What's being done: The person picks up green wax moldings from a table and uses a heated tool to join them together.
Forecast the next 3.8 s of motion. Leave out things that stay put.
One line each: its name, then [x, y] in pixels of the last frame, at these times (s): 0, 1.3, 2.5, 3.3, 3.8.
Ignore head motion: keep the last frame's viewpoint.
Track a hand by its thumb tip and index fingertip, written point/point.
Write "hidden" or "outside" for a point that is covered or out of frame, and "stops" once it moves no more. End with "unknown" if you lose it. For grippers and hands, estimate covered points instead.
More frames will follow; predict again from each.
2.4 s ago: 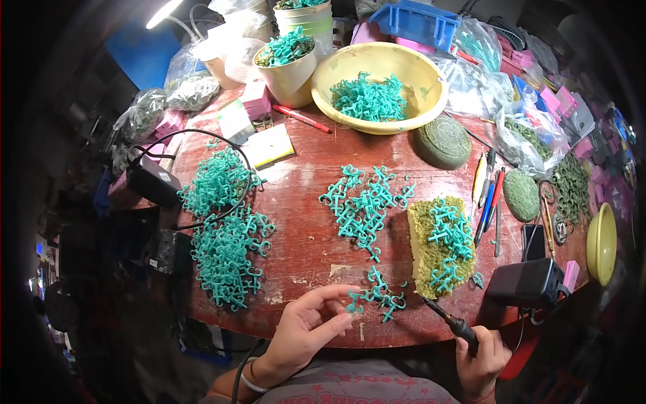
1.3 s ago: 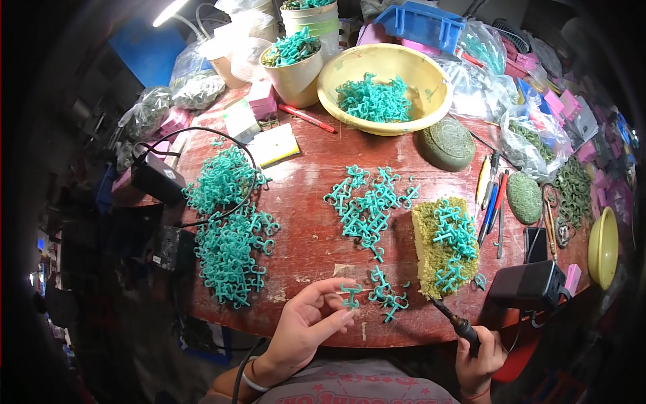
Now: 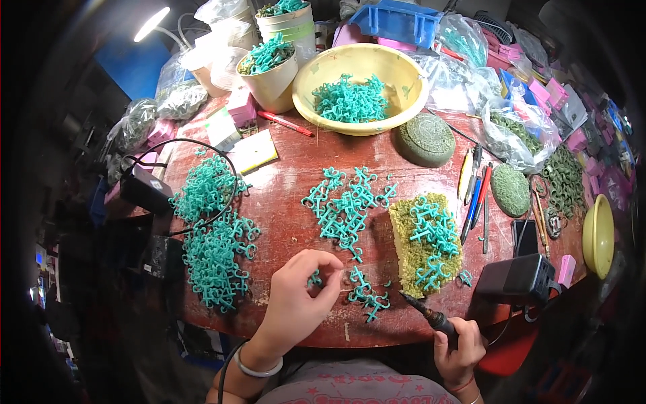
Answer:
black soldering iron: [435, 318] [435, 318] [415, 324] [406, 327] [405, 326]
teal wax molding: [314, 280] [299, 306] [316, 316] stops
teal wax molding: hidden [339, 280] [350, 292] stops
left hand: [341, 275]/[339, 266] [335, 299]/[328, 294] [351, 311]/[344, 285] stops
right hand: [436, 330]/[451, 322] [435, 328]/[450, 320] [414, 334]/[431, 326] [407, 338]/[424, 329] [406, 337]/[425, 328]

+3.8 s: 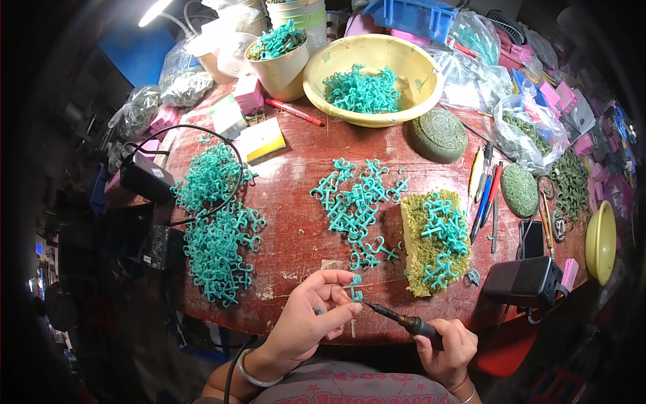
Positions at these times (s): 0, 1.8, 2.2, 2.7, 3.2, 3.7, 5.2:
black soldering iron: [411, 323] [412, 323] [438, 325] [425, 326] [412, 325] [440, 323] [416, 327]
right hand: [411, 335]/[430, 326] [411, 333]/[430, 325] [434, 334]/[451, 325] [425, 335]/[443, 326] [413, 334]/[431, 326] [438, 333]/[454, 325] [416, 337]/[434, 330]

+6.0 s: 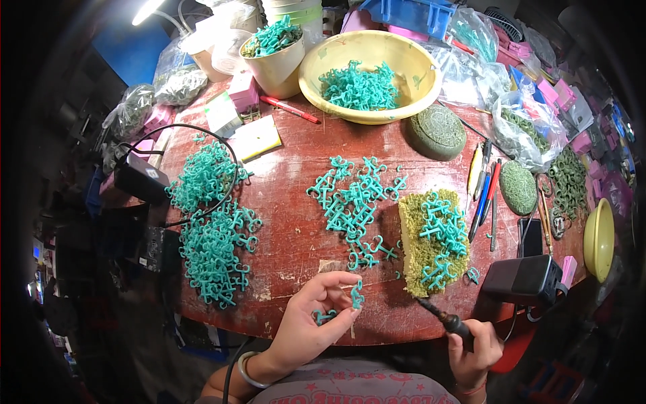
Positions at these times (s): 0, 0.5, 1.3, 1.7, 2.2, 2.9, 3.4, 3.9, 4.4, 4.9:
black soldering iron: [449, 322] [452, 321] [416, 328] [412, 327] [413, 328] [449, 318] [411, 328] [407, 327] [409, 329] [429, 328]
right hand: [447, 331]/[463, 324] [449, 330]/[464, 323] [415, 337]/[433, 329] [412, 337]/[432, 329] [412, 337]/[432, 329] [448, 329]/[465, 321] [412, 337]/[430, 328] [409, 337]/[428, 327] [409, 337]/[429, 329] [427, 337]/[445, 328]

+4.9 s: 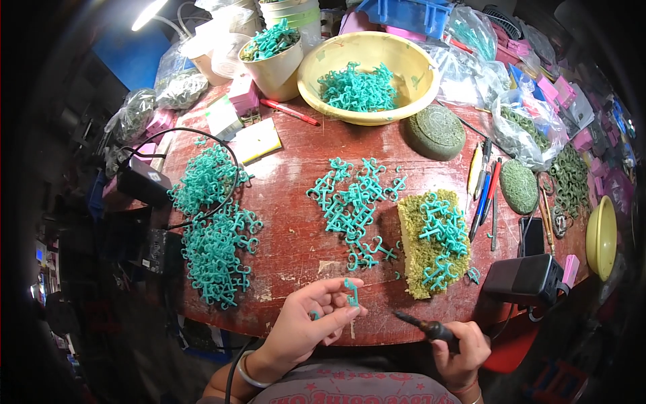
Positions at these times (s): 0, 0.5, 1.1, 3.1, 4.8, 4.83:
black soldering iron: [430, 328] [432, 325] [406, 324] [413, 323] [445, 313] [444, 313]
teal wax molding: [315, 315] [312, 311] [313, 311] [327, 319] hidden hidden
teal wax molding: [351, 293] [349, 289] [351, 289] [362, 301] hidden hidden
left hand: [353, 311]/[357, 283] [352, 308]/[357, 281] [352, 311]/[359, 282] [362, 319]/[370, 288] [370, 280]/[374, 267] [373, 280]/[380, 264]
right hand: [428, 337]/[446, 329] [430, 335]/[448, 326] [407, 335]/[426, 326] [412, 334]/[431, 325] [444, 326]/[458, 320] [443, 326]/[458, 320]

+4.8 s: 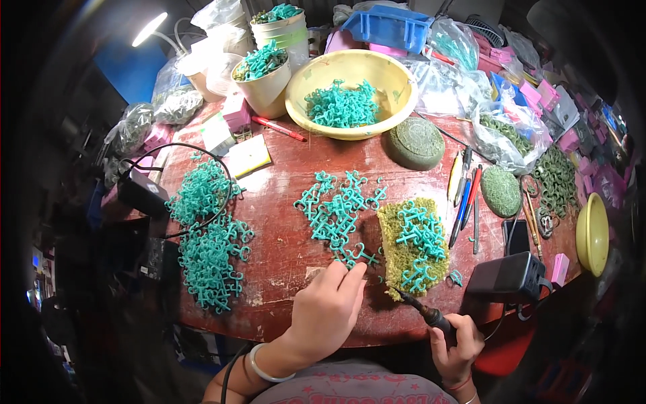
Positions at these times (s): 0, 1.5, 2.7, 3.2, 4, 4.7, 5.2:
teal wax molding: hidden [339, 297] [351, 283] [331, 269] hidden hidden hidden
olive green wax molding: hidden [334, 280] [342, 290] [332, 277] [314, 255] stops
left hand: [358, 285]/[363, 269] [314, 276]/[323, 265] [328, 302]/[328, 298] [320, 303]/[318, 301] [338, 278]/[336, 264] [328, 280]/[329, 274] [209, 252]/[200, 241]

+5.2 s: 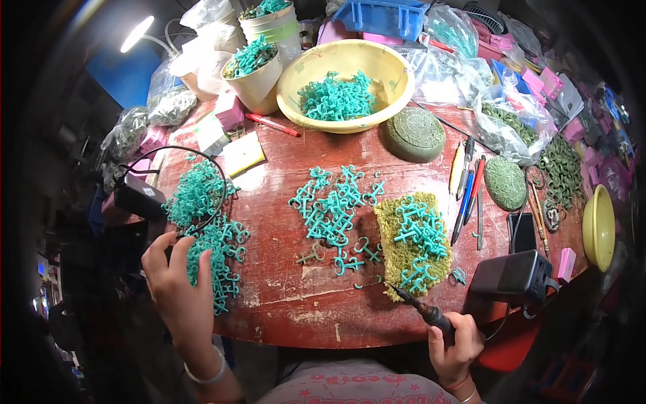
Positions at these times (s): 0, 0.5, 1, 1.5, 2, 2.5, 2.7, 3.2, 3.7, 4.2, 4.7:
black soldering iron: [430, 314] [431, 316] [430, 314] [436, 322] [416, 324] [410, 323] [409, 323] [429, 329] [416, 327] [406, 325] [403, 326]
teal wax molding: [348, 264] [346, 275] [344, 286] [341, 297] [349, 299] stops
left hand: [206, 254]/[197, 243] [358, 276]/[358, 265] [344, 282]/[346, 277] [332, 313]/[325, 307] [344, 317]/[350, 291] [346, 317]/[354, 289] stops
right hand: [431, 325]/[446, 319] [431, 326]/[447, 320] [430, 325]/[445, 318] [436, 330]/[452, 323] [418, 332]/[433, 326] [410, 332]/[426, 325] [409, 333]/[427, 325] [424, 337]/[441, 328] [417, 335]/[433, 327] [408, 335]/[424, 327] [408, 336]/[425, 328]

